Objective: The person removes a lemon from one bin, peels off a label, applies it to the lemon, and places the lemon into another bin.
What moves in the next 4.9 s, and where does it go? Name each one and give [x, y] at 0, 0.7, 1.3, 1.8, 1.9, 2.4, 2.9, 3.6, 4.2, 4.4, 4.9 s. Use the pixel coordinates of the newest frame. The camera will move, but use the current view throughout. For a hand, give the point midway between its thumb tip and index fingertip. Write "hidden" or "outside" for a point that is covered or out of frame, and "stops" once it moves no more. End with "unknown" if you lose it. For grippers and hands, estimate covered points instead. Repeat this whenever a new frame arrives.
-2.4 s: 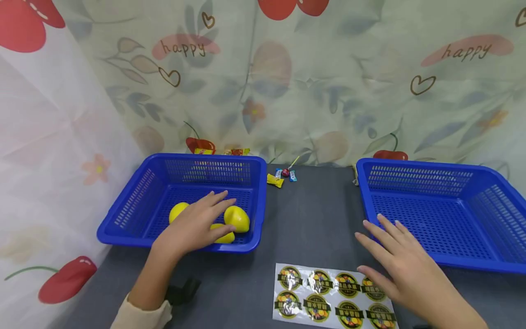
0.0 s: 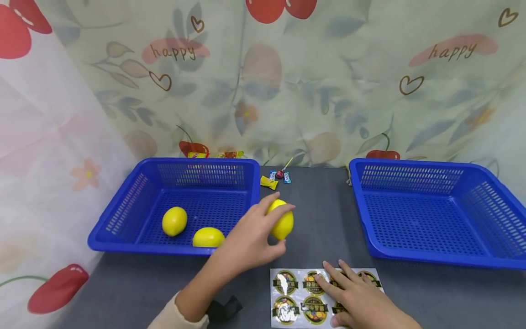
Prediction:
yellow lemon: [280, 219] [299, 240] stops
round black and gold sticker: [285, 282] [285, 282] [285, 282] [285, 282] [285, 282] [287, 280] [287, 280] [291, 281] [303, 267] [300, 252] [299, 229]
left hand: [288, 222] [306, 242] [307, 240] [286, 267] [282, 275] [283, 275] [288, 275] [289, 278] [301, 261] [300, 243] [299, 220]
right hand: [319, 295] [321, 297] [321, 298] [320, 297] [320, 298] [320, 298] [321, 299] [321, 299] [320, 299] [320, 295] [308, 232]

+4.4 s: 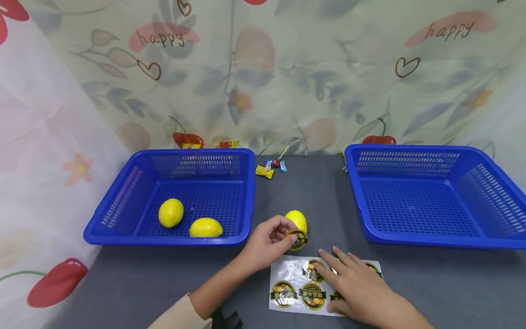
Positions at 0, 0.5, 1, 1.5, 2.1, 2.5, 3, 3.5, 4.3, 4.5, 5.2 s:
yellow lemon: [296, 224] [296, 227] [296, 227] [296, 227] [298, 227] [298, 226] [299, 227] [298, 226] [298, 226] [300, 226] [358, 161]
round black and gold sticker: [297, 240] [296, 218] [295, 219] [294, 220] [298, 221] [298, 219] [299, 219] [299, 219] [298, 221] [300, 221] [364, 159]
left hand: [296, 231] [295, 209] [293, 207] [292, 207] [293, 210] [293, 213] [294, 214] [291, 213] [290, 227] [297, 249] [252, 223]
right hand: [318, 281] [305, 221] [301, 206] [295, 210] [297, 210] [300, 210] [301, 211] [302, 213] [292, 222] [293, 224] [347, 161]

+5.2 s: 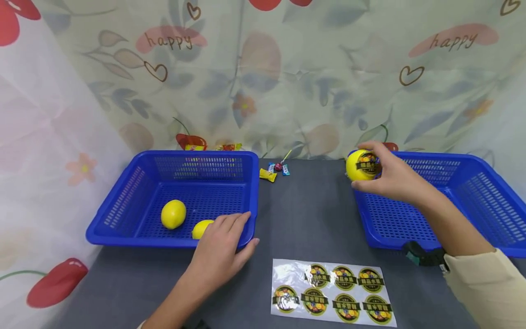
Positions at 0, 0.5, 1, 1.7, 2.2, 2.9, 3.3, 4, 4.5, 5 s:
yellow lemon: [362, 166] [374, 174] [368, 186] stops
yellow lemon: [205, 229] [205, 229] [205, 229] [205, 229] [208, 229] [212, 230] [215, 228] [217, 215] [219, 208] [249, 199]
round black and gold sticker: [368, 164] [377, 169] [366, 181] stops
left hand: [255, 226] [256, 224] [256, 224] [257, 223] [241, 212] [224, 225] [226, 228] [223, 210] [226, 206] [253, 200]
right hand: [351, 166] [364, 174] [357, 186] [362, 173] [347, 224] [343, 291] [343, 289] stops

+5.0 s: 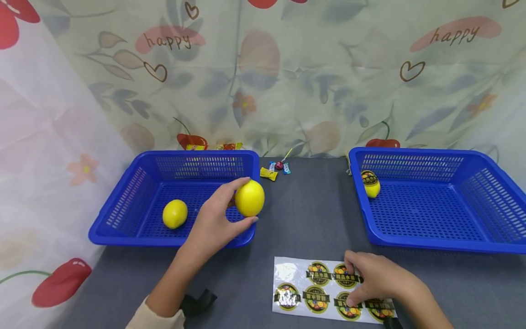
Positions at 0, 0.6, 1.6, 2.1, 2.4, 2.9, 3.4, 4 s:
yellow lemon: [249, 198] [302, 228] [305, 224] [305, 224] [300, 224] [295, 224] [291, 225] [307, 223]
left hand: [254, 199] [304, 227] [309, 220] [309, 220] [305, 221] [300, 220] [296, 220] [311, 219]

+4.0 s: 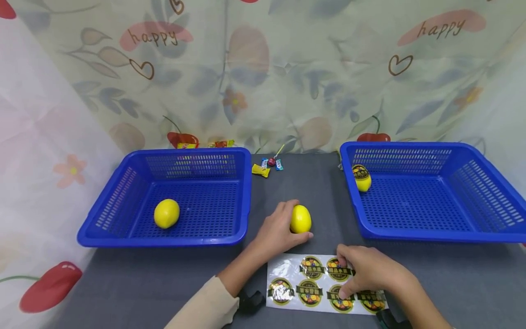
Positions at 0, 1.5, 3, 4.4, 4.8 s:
round black and gold sticker: [311, 268] [314, 268] [297, 214] stops
left hand: [304, 215] [311, 263] [293, 204] stops
right hand: [339, 277] [338, 277] [309, 204] [299, 206] [299, 205]

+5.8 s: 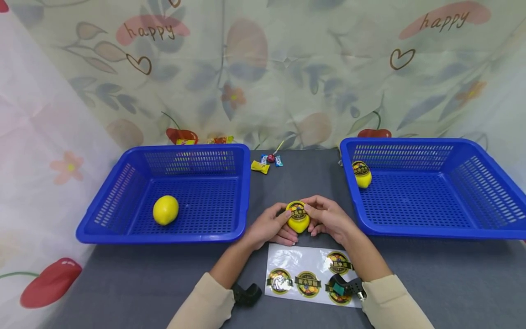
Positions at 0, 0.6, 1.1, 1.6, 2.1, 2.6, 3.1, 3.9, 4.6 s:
yellow lemon: [298, 217] [297, 215] [297, 215] [297, 214] [302, 217] [332, 180] [386, 153] [380, 175] [380, 175]
round black and gold sticker: [298, 212] [298, 211] [297, 210] [297, 209] [304, 217] [336, 180] [389, 148] [379, 170] [381, 170]
left hand: [292, 209] [290, 211] [291, 209] [292, 215] [294, 216] [296, 222] [296, 221] [296, 222] [300, 235]
right hand: [301, 203] [302, 204] [300, 202] [300, 200] [295, 213] [322, 179] [372, 151] [369, 173] [358, 212]

